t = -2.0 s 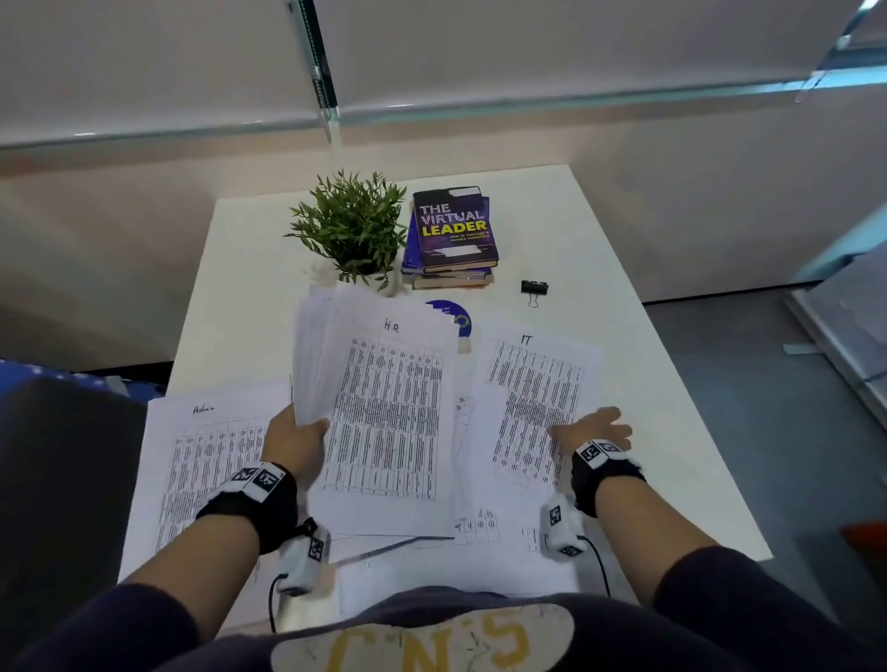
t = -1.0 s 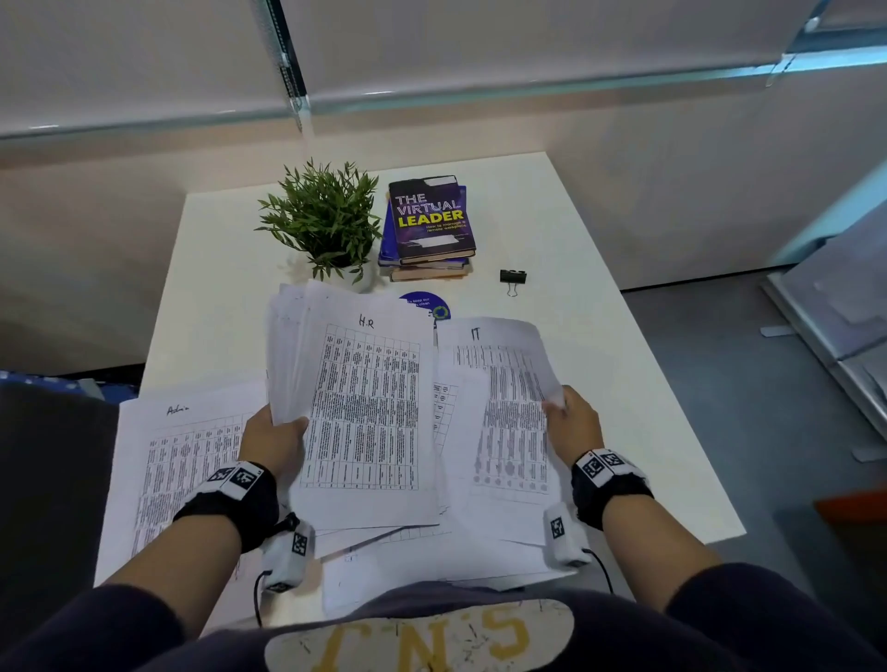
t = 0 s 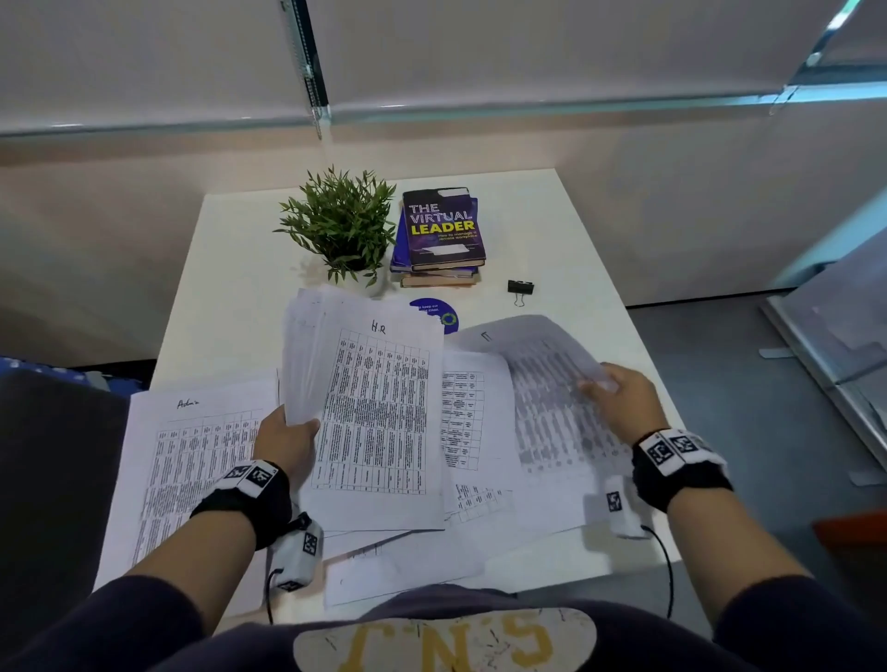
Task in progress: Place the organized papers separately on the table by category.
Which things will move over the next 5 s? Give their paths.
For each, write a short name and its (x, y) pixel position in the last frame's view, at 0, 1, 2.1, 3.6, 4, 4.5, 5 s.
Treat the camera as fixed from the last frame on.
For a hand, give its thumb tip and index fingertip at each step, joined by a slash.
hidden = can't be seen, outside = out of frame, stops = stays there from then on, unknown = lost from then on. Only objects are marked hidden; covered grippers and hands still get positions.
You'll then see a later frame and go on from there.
stack of printed papers: (371, 410) (373, 382) (311, 424) (318, 420) (319, 415) (331, 412) (374, 405)
printed sheet headed IT: (557, 413) (475, 377) (320, 419) (323, 414) (324, 410) (338, 408) hidden
printed sheet headed IT: (468, 421) hidden (433, 417) (464, 439) (474, 434) (482, 363) (384, 392)
left hand: (313, 424)/(304, 411) (381, 399)/(376, 382) (253, 439)/(252, 431) (262, 440)/(254, 423) (262, 430)/(255, 415) (281, 430)/(272, 410) (311, 422)/(319, 403)
right hand: (587, 386)/(585, 394) (519, 356)/(525, 342) (449, 399)/(469, 364) (501, 453)/(547, 429) (527, 441)/(531, 436) (523, 377)/(526, 363) (431, 387)/(435, 376)

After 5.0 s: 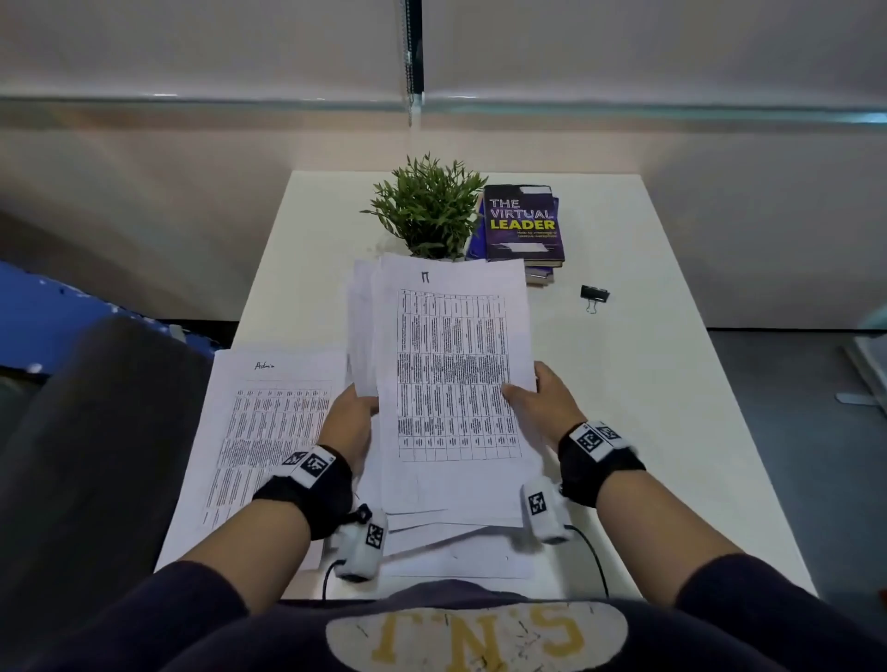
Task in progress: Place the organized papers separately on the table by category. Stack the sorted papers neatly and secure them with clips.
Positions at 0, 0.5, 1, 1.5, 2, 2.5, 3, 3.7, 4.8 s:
stack of printed papers: (446, 392) (350, 378) (284, 390) (298, 393) (299, 406) (304, 401) (297, 402) (355, 399) (521, 305)
printed sheet headed IT: (455, 381) (357, 372) (290, 383) (304, 387) (305, 398) (309, 394) (302, 393) (356, 392) hidden
printed sheet headed I.T: hidden (474, 421) (481, 428) (508, 415) (464, 456) (460, 457) (443, 428) (530, 401) (520, 311)
left hand: (386, 400)/(393, 382) (301, 402)/(299, 390) (237, 421)/(232, 410) (248, 420)/(243, 409) (246, 428)/(245, 417) (249, 426)/(246, 408) (243, 427)/(240, 408) (301, 418)/(295, 400) (453, 329)/(449, 315)
right hand: (504, 383)/(507, 372) (466, 382)/(501, 362) (514, 411)/(537, 404) (541, 402)/(546, 402) (494, 454)/(525, 436) (509, 447)/(523, 405) (474, 394)/(496, 386) (573, 387)/(580, 386) (570, 348)/(576, 326)

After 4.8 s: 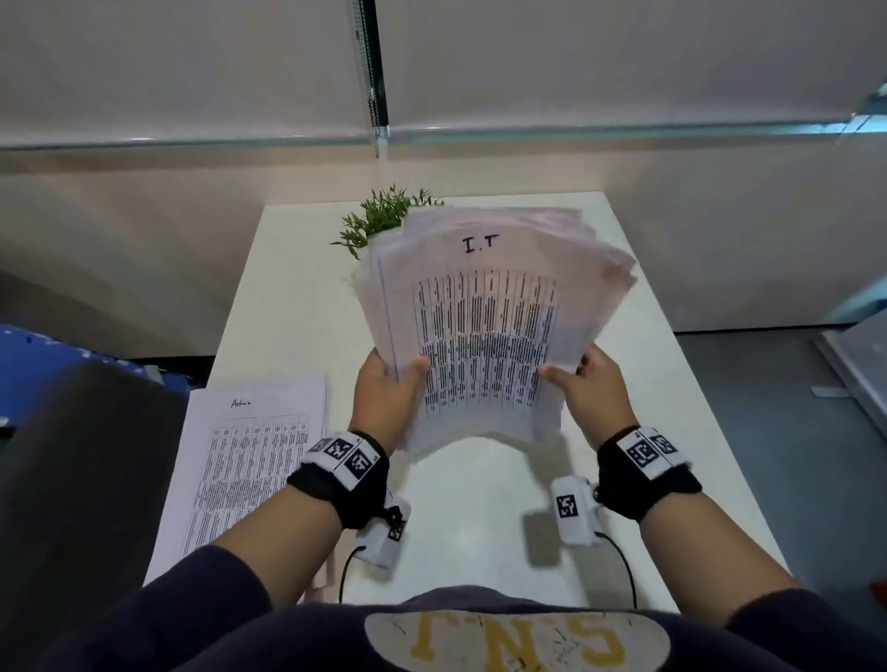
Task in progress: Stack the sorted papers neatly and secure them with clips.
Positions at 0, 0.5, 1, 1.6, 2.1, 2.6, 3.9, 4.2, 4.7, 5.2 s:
stack of printed papers: (488, 330) (487, 372) (454, 292) (517, 363) (492, 391) (493, 397) (493, 410) (495, 381) (513, 361) (482, 387)
left hand: (423, 357)/(418, 344) (437, 349)/(416, 328) (394, 287)/(389, 273) (402, 388)/(399, 378) (412, 375)/(402, 363) (387, 359)/(393, 366) (428, 399)/(420, 390) (479, 370)/(478, 345) (444, 327)/(432, 315) (428, 398)/(410, 381)
right hand: (539, 368)/(544, 346) (519, 364)/(532, 327) (565, 373)/(567, 369) (604, 373)/(604, 352) (586, 391)/(593, 358) (595, 388)/(595, 352) (580, 400)/(611, 368) (525, 367)/(521, 344) (549, 359)/(551, 351) (517, 408)/(517, 395)

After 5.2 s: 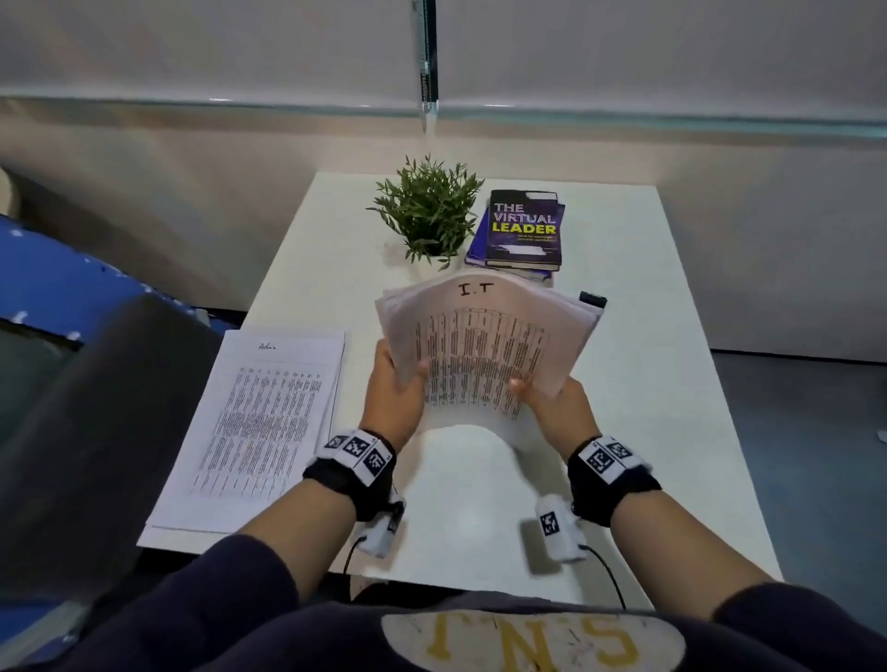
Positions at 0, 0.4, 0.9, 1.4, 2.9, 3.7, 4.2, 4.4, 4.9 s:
stack of printed papers: (481, 353) (391, 314) (253, 412) (258, 426) (476, 331) (484, 313) (485, 324) (463, 289) (500, 310)
paper stack headed Admin: (258, 430) (258, 430) hidden hidden (536, 245) hidden hidden hidden hidden
left hand: (426, 355)/(412, 338) (332, 321)/(330, 315) (209, 399)/(206, 394) (219, 410)/(210, 407) (424, 267)/(434, 263) (449, 316)/(438, 292) (449, 303)/(443, 293) (417, 268)/(410, 257) (392, 316)/(390, 306)
right hand: (513, 379)/(517, 368) (420, 339)/(429, 337) (280, 412)/(298, 414) (296, 413)/(335, 416) (552, 354)/(558, 355) (506, 325)/(524, 313) (502, 348)/(516, 339) (533, 372)/(539, 363) (581, 353)/(583, 344)

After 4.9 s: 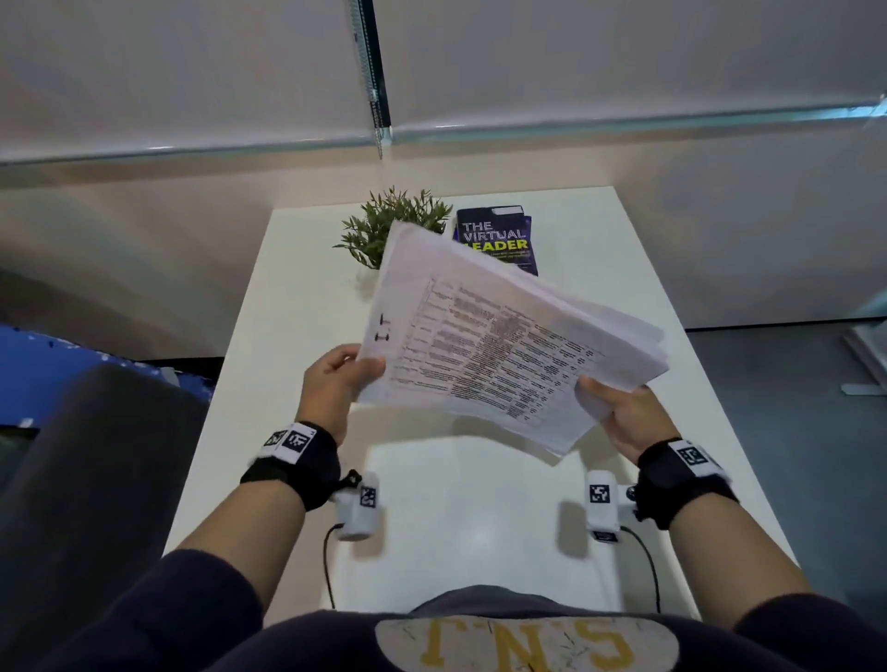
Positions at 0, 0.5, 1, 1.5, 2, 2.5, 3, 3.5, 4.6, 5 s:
stack of printed papers: (492, 344) (482, 392) (479, 394) (482, 392) (481, 390) (483, 412) (477, 387) (494, 352) (483, 372) (486, 369)
left hand: (382, 365)/(379, 355) (396, 387)/(391, 368) (376, 359)/(384, 366) (371, 352)/(377, 365) (411, 389)/(400, 380) (414, 407)/(405, 390) (427, 374)/(420, 365) (408, 337)/(401, 325) (411, 344)/(408, 323) (408, 346)/(416, 341)
right hand: (580, 377)/(578, 364) (558, 405)/(565, 378) (580, 384)/(569, 350) (566, 388)/(578, 356) (548, 397)/(551, 370) (553, 425)/(554, 397) (536, 355)/(583, 274) (539, 326)/(538, 313) (516, 371)/(523, 343) (520, 367)/(526, 341)

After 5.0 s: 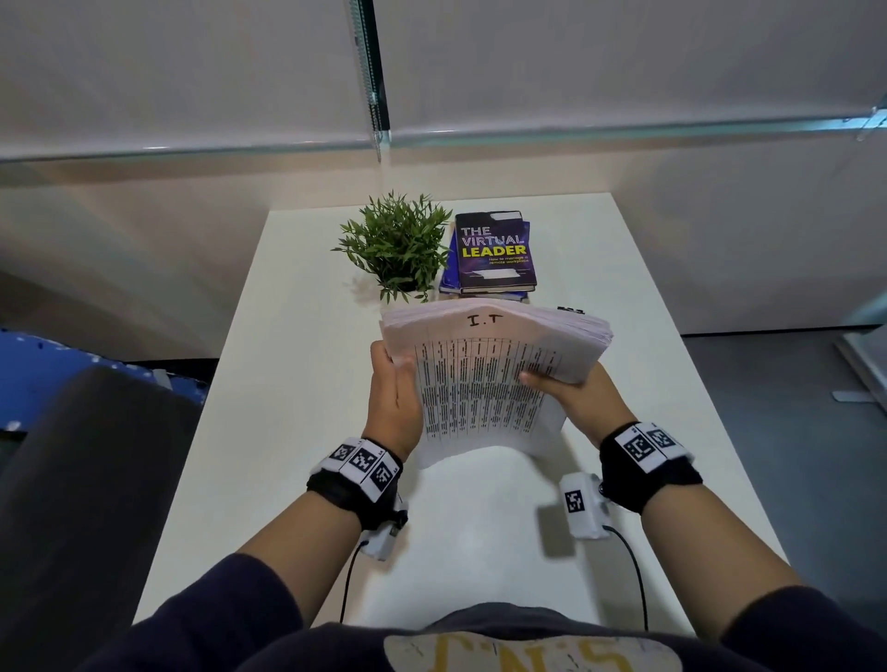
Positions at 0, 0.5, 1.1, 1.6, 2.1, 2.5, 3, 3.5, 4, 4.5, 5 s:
stack of printed papers: (485, 377) (488, 462) (484, 472) (483, 476) (485, 480) (483, 484) (482, 482) (483, 481) (485, 484) (484, 488) (480, 489)
black binder clip: (570, 310) (570, 310) (564, 310) (567, 307) (514, 346) (479, 429) (482, 431) (485, 361) (482, 374) (476, 378) (467, 381)
left hand: (406, 353)/(414, 348) (421, 391)/(426, 387) (424, 413)/(425, 406) (420, 417)/(426, 408) (421, 414)/(427, 405) (419, 416)/(413, 402) (419, 416)/(423, 406) (418, 414)/(424, 401) (423, 416)/(433, 402) (421, 421)/(430, 404) (421, 454)/(404, 444)
right hand: (519, 375)/(526, 348) (508, 415)/(521, 418) (578, 314)/(577, 305) (565, 318)/(583, 308) (527, 329)/(523, 337) (482, 393)/(489, 418) (480, 421)/(501, 419) (484, 351)/(497, 349) (475, 357)/(486, 355) (500, 349)/(508, 327) (533, 462)/(532, 461)

